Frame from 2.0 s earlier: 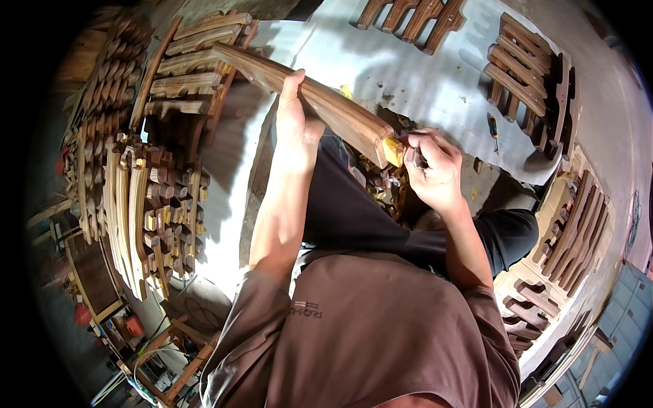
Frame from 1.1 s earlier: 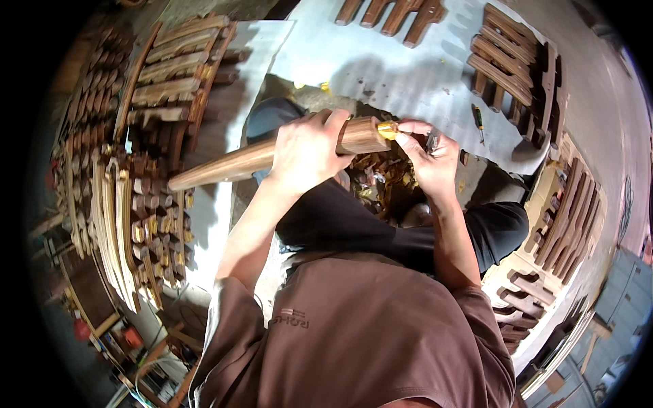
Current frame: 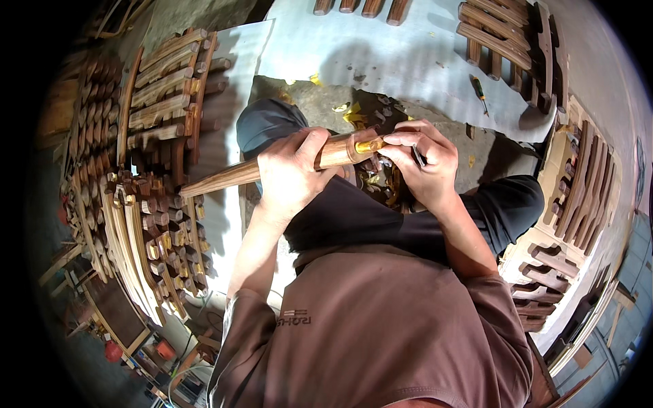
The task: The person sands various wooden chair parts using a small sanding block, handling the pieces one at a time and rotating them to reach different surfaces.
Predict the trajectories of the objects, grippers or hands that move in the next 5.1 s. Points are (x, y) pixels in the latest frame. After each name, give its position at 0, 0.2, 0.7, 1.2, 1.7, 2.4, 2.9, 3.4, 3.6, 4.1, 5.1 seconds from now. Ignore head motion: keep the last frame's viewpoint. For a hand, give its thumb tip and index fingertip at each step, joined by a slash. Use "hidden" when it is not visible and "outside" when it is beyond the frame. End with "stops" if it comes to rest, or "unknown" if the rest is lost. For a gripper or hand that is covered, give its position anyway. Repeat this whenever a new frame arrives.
shaped wooden chair part: (281, 165) (278, 167) (275, 179) (286, 184) (285, 184) (286, 185) (286, 185) (284, 186) (284, 187) (283, 185) (274, 187)
small metal utility knife: (417, 156) (414, 150) (407, 173) (425, 164) (420, 156) (422, 153) (444, 200) (431, 154) (410, 149) (401, 144) (410, 195)
yellow tape strip: (369, 146) (370, 153) (377, 171) (387, 157) (387, 156) (390, 151) (387, 142) (388, 141) (389, 140) (388, 138) (381, 173)
left hand: (335, 157)/(328, 137) (338, 167)/(327, 142) (333, 173)/(347, 147) (341, 168)/(346, 134) (341, 168)/(348, 134) (345, 162)/(350, 131) (345, 166)/(342, 133) (346, 168)/(341, 132) (348, 172)/(342, 131) (342, 164)/(342, 131) (337, 189)/(342, 149)
right hand: (382, 148)/(391, 139) (382, 154)/(391, 147) (403, 166)/(399, 159) (401, 167)/(403, 166) (399, 159)/(399, 164) (396, 156)/(401, 156) (432, 169)/(428, 179) (438, 162)/(435, 152) (433, 156)/(419, 144) (430, 156)/(417, 139) (406, 174)/(392, 162)

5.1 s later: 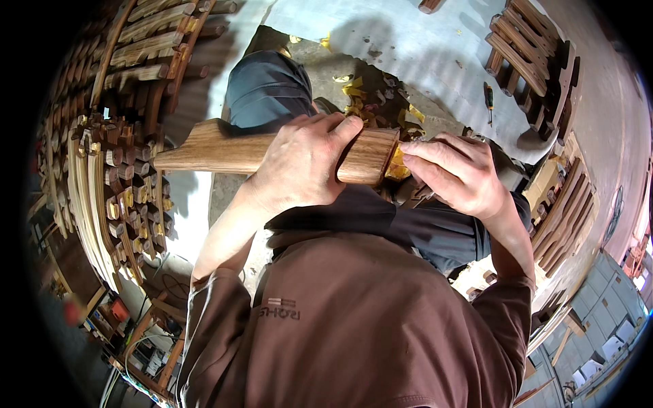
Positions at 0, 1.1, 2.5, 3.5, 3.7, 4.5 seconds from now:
shaped wooden chair part: (265, 153) (277, 145) hidden (552, 141) (563, 158) (577, 215)
small metal utility knife: (424, 194) (464, 182) (446, 108) (524, 256) (516, 227) (561, 209)
yellow tape strip: (398, 163) (422, 166) hidden hidden hidden hidden
left hand: (338, 167)/(356, 125) (353, 138)/(358, 102) unknown
right hand: (423, 170)/(415, 155) (443, 184)/(441, 178) (428, 104)/(464, 78) (501, 222)/(517, 228) (512, 226)/(521, 233) (561, 204)/(553, 209)

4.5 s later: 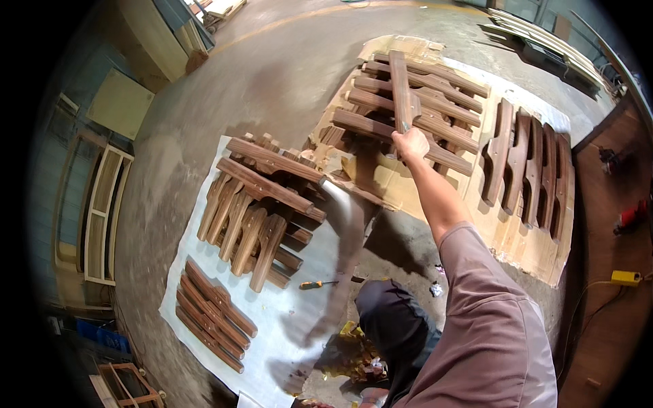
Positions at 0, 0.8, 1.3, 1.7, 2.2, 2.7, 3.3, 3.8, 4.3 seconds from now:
shaped wooden chair part: (401, 92) (369, 89) hidden hidden hidden hidden (290, 372) hidden hidden
small metal utility knife: (404, 128) (359, 114) hidden hidden hidden (306, 360) (318, 405) (324, 405) (330, 396)
left hand: (322, 407)/(321, 403) (323, 405)/(320, 403) outside outside outside outside outside outside outside
right hand: (399, 133)/(410, 139) (354, 121)/(359, 122) (315, 221)/(308, 220) (316, 302)/(314, 300) (326, 305)/(333, 302) (311, 369)/(309, 366) outside outside/(320, 404) (338, 404)/(334, 394)

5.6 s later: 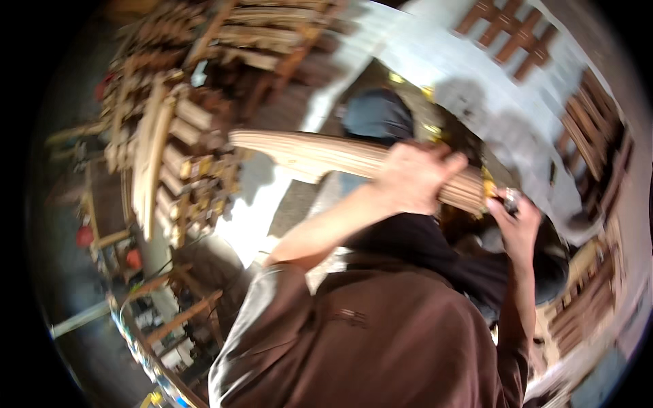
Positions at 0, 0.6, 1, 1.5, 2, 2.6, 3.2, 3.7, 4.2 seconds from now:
shaped wooden chair part: (362, 163) (386, 163) (381, 174) (353, 174) (367, 174) (358, 177) (365, 182) (367, 187) (368, 180)
small metal utility knife: (510, 202) (510, 220) (513, 176) (573, 217) (517, 178) (489, 166) (494, 169) (490, 162) (502, 166)
yellow tape strip: (489, 190) (495, 187) (484, 188) (546, 212) hidden hidden hidden hidden hidden
left hand: (431, 186)/(457, 162) (430, 186)/(452, 151) (418, 196)/(448, 166) (429, 192)/(453, 143) (423, 177)/(447, 122) (419, 184)/(442, 133) (417, 184)/(440, 136) (415, 183)/(442, 140) (415, 178)/(438, 129)
right hand: (490, 199)/(498, 193) (491, 205)/(498, 204) (502, 167)/(505, 164) (553, 200)/(554, 202) (499, 163)/(499, 153) (480, 161)/(487, 153) (486, 165)/(494, 155) (484, 156)/(488, 154) (487, 155)/(494, 149)

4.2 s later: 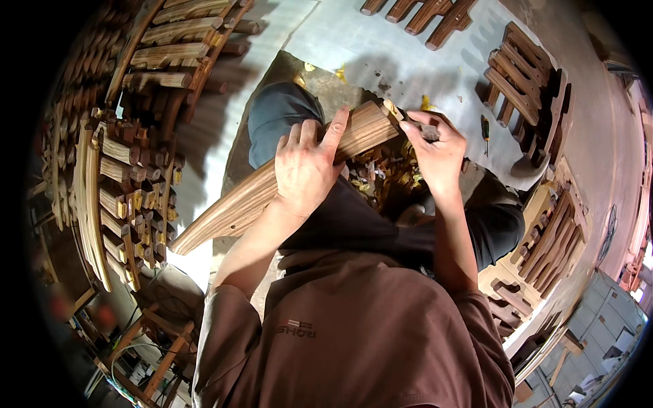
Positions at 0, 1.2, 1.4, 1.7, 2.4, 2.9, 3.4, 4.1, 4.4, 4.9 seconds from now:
shaped wooden chair part: (281, 175) (240, 119) (237, 72) (298, 19) (453, 78) (584, 215) (574, 238) (568, 229) stops
small metal utility knife: (425, 131) (434, 131) (410, 135) (412, 149) (422, 163) (544, 233) (554, 232) (555, 227) (532, 192) (455, 129)
left hand: (336, 161)/(348, 107) (299, 34)/outside unknown
right hand: (407, 123)/(415, 114) (410, 127)/(412, 125) (394, 129)/(395, 128) (393, 158)/(386, 151) (404, 181)/(414, 158) (541, 217)/(539, 217) (559, 221)/(555, 223) (556, 216)/(552, 216) (527, 184)/(524, 185) (440, 144)/(432, 127)

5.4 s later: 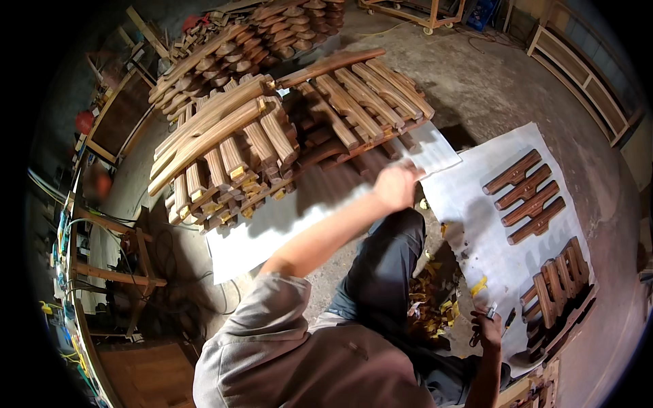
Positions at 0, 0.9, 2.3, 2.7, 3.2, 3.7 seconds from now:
reddish wooden chair part: (332, 65) (335, 65) (530, 211) (555, 261) (507, 231) (467, 225)
small metal utility knife: (488, 318) hidden (517, 265) (499, 320) (491, 333) (483, 327)
left hand: (415, 181)/(418, 175) (305, 72)/(302, 69) (491, 246)/(505, 249) (490, 299)/(492, 273) (518, 251)/(502, 234) (478, 245)/(469, 230)
right hand: (478, 312)/(475, 312) (443, 319)/(442, 325) (511, 253)/(516, 250) (495, 311)/(493, 313) (483, 321)/(487, 312) (470, 312)/(475, 308)

